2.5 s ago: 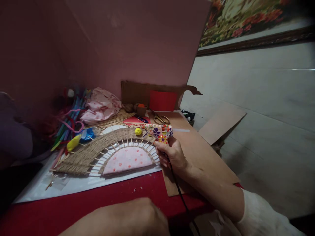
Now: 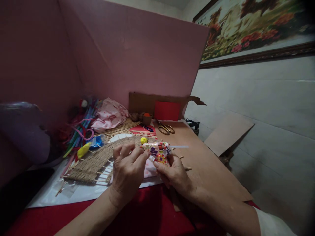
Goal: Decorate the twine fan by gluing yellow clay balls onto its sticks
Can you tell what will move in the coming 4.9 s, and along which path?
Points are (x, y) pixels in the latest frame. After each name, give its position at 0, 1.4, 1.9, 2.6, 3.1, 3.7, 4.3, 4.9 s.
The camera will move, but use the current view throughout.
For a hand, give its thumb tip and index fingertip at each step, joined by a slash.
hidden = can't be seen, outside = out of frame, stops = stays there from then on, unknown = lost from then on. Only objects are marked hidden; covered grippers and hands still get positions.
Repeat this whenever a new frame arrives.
floral-patterned hot glue gun: (159, 152) (159, 154) (165, 146) (147, 149) (154, 161) (161, 169) stops
left hand: (148, 155)/(150, 156) (145, 154)/(146, 159) (134, 146)/(138, 157) (149, 149)/(151, 151) (155, 158)/(157, 164) (162, 163)/(166, 167) (163, 163)/(166, 168) (162, 162)/(166, 165)
right hand: (154, 161)/(158, 163) (152, 165)/(154, 162) (161, 152)/(161, 161) (154, 166)/(147, 169) (165, 143)/(160, 151) (157, 159)/(159, 161) (157, 160)/(157, 161) (156, 156)/(157, 161)

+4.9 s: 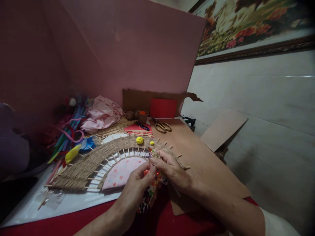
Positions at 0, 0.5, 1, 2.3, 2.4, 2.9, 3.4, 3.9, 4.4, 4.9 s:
floral-patterned hot glue gun: (157, 172) (157, 172) (157, 169) (158, 174) (158, 173) (159, 174) (150, 161) (146, 153) (163, 146) (156, 154)
left hand: (159, 164)/(163, 167) (161, 167)/(163, 170) (160, 166)/(161, 170) (162, 167)/(164, 171) (161, 167)/(164, 171) (163, 167)/(163, 174) (149, 158)/(154, 166) (147, 154)/(146, 148) (144, 158)/(141, 164) (141, 156)/(142, 156)
right hand: (152, 158)/(154, 163) (153, 158)/(154, 162) (155, 156)/(154, 163) (154, 159)/(155, 163) (154, 158)/(156, 163) (152, 160)/(156, 165) (155, 158)/(154, 154) (153, 166)/(142, 158) (158, 156)/(156, 172) (153, 166)/(155, 179)

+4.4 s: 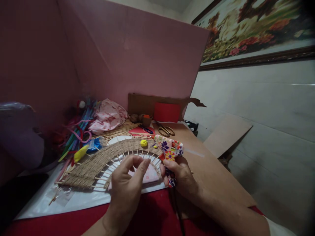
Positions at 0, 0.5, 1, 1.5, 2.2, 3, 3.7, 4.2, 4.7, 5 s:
floral-patterned hot glue gun: (168, 149) (162, 156) (161, 159) (165, 153) (168, 149) (159, 160) stops
left hand: (151, 159)/(147, 165) (147, 158)/(148, 157) (149, 162)/(151, 163) (153, 167)/(153, 174) unknown
right hand: (164, 159)/(161, 174) (158, 168)/(160, 181) (156, 172)/(162, 187) (161, 162)/(163, 182) (166, 157)/(166, 176) (152, 168)/(152, 186) (154, 169)/(153, 189) (150, 171)/(151, 191) (154, 167)/(151, 185) (152, 171)/(152, 191)

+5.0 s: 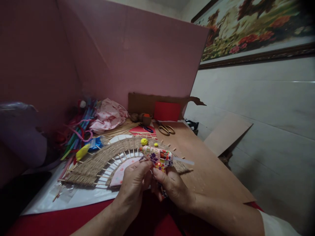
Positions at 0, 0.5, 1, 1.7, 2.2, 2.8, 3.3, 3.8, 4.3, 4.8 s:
floral-patterned hot glue gun: (158, 158) (165, 154) (163, 158) (168, 150) (169, 148) (165, 157) (161, 156) stops
left hand: (154, 161)/(150, 179) (156, 161)/(158, 168) (156, 164)/(157, 168) (155, 166)/(158, 177) outside (158, 159)/(158, 174) (157, 156)/(150, 183) (156, 159)/(153, 180) (156, 159)/(147, 184) (156, 157)/(156, 180)
right hand: (152, 168)/(152, 188) (157, 161)/(155, 178) (156, 167)/(156, 180) (162, 157)/(159, 179) (164, 153)/(162, 175) (157, 165)/(153, 179) (155, 165)/(150, 183) (155, 164)/(153, 185) (155, 165)/(151, 185) (155, 164)/(151, 180)

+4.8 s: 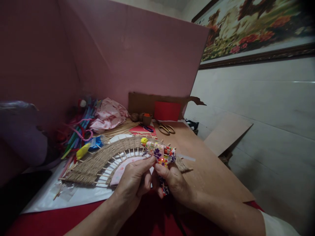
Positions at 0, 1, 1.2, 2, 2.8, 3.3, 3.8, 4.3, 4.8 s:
floral-patterned hot glue gun: (162, 154) (160, 158) (160, 158) (161, 155) (158, 158) (170, 144) (168, 146) (167, 157) (163, 165)
left hand: (155, 156)/(156, 178) (159, 157)/(156, 176) (159, 157)/(155, 174) (161, 166)/(160, 161) (163, 174)/(164, 183) outside unknown
right hand: (155, 163)/(151, 179) (152, 165)/(151, 181) (153, 167)/(151, 181) (156, 163)/(155, 180) (152, 171)/(156, 189) (165, 150)/(164, 167) (167, 147)/(164, 169) (172, 145)/(166, 169) (163, 154)/(166, 181)

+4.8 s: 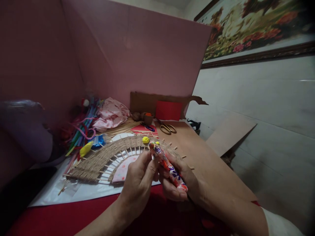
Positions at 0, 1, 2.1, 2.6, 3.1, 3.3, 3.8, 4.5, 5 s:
floral-patterned hot glue gun: (164, 163) (166, 154) (170, 149) (168, 155) (169, 155) (168, 153) (169, 147) (166, 153) (165, 151)
left hand: (158, 159)/(161, 165) (151, 160)/(150, 171) (156, 160)/(160, 169) (153, 164)/(153, 170) (154, 164)/(154, 173) (153, 164)/(155, 171) (159, 158)/(155, 158) (158, 156)/(152, 165) (155, 155)/(151, 163)
right hand: (164, 152)/(167, 178) (173, 155)/(165, 174) (175, 151)/(168, 167) (170, 160)/(161, 160) (171, 160)/(165, 165) (171, 157)/(165, 167) (169, 151)/(169, 166) (163, 159)/(162, 167) (162, 155)/(166, 173)

